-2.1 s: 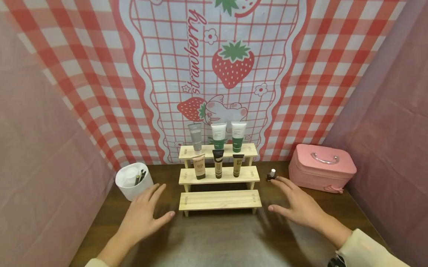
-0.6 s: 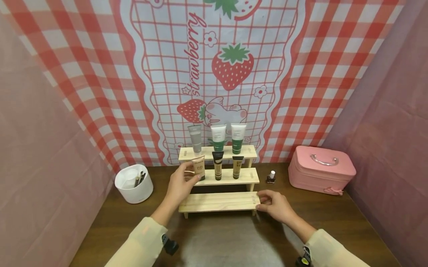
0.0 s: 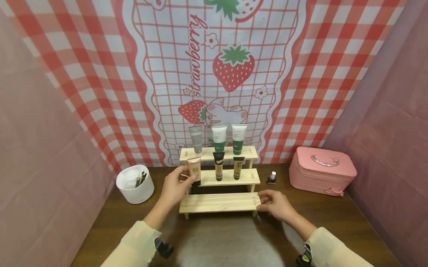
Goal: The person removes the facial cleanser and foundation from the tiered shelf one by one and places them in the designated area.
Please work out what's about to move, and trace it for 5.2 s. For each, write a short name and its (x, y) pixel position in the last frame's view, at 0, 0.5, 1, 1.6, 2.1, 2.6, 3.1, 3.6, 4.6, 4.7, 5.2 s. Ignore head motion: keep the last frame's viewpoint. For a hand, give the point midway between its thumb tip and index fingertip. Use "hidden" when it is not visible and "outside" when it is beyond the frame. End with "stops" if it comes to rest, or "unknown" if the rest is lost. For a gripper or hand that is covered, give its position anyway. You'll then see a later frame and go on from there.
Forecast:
peach BB cream tube with black cap: (195, 171) (170, 194) (163, 214) (166, 220) stops
black and beige foundation tube: (219, 166) (219, 166) (219, 166) (219, 166) (219, 166) (219, 166) (219, 166) (218, 166) (216, 167) (214, 167) (194, 177)
left hand: (194, 173) (168, 194) (161, 214) (164, 220) (163, 221) (161, 212) (194, 174) (216, 166) (217, 166) (215, 166) (192, 176)

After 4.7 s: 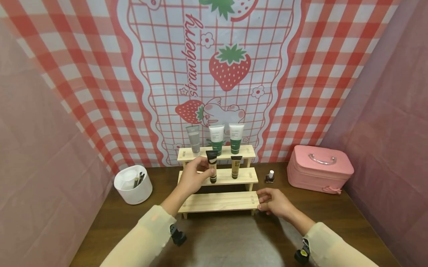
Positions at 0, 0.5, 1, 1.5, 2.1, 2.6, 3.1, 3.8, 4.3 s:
black and beige foundation tube: (212, 167) (191, 177) (163, 202) (151, 216) (147, 225) (147, 228) (154, 215) stops
left hand: (213, 166) (190, 176) (162, 198) (151, 212) (147, 220) (147, 223) (147, 213) (205, 179) (231, 167)

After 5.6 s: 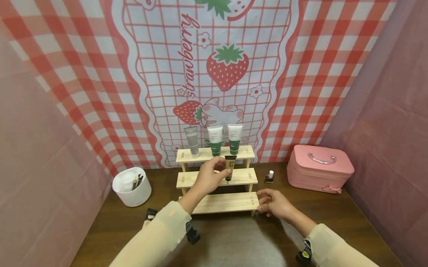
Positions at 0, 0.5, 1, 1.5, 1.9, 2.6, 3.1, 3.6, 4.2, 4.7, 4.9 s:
gold foundation tube with black cap: (229, 168) (203, 181) (163, 202) (133, 218) (124, 231) (123, 239) stops
left hand: (229, 166) (204, 178) (163, 199) (133, 215) (122, 228) (124, 234) (123, 233) (137, 194) (182, 151) (191, 139) (190, 139)

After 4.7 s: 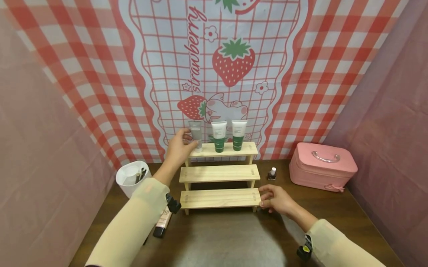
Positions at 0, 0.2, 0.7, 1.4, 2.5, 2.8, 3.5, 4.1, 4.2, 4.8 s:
silver-gray cleanser tube: (196, 135) (196, 135) (196, 136) (179, 166) (153, 253) (151, 259) (149, 262) (152, 259) stops
left hand: (195, 135) (194, 134) (194, 135) (177, 163) (151, 251) (147, 262) (143, 265) (151, 224) (157, 205) (204, 145)

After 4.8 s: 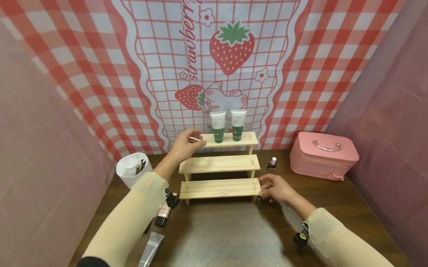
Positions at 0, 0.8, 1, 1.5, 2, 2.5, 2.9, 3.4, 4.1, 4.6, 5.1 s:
white and green cleanser tube: (218, 127) (218, 126) (218, 126) (214, 128) (190, 158) (148, 208) (133, 237) (129, 251) stops
left hand: (203, 136) (216, 128) (217, 128) (213, 130) (189, 160) (146, 205) (131, 234) (125, 251) (126, 256) (124, 254) (150, 196)

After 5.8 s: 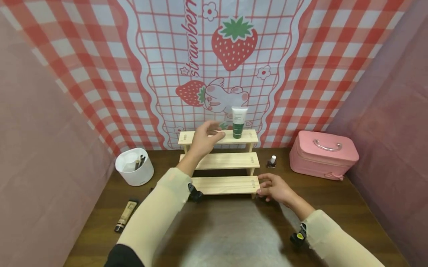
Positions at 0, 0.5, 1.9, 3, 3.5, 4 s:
white and green cleanser tube: (239, 122) (239, 123) (190, 159) (106, 242) hidden hidden
left hand: (222, 128) (235, 118) (189, 155) (105, 236) unknown

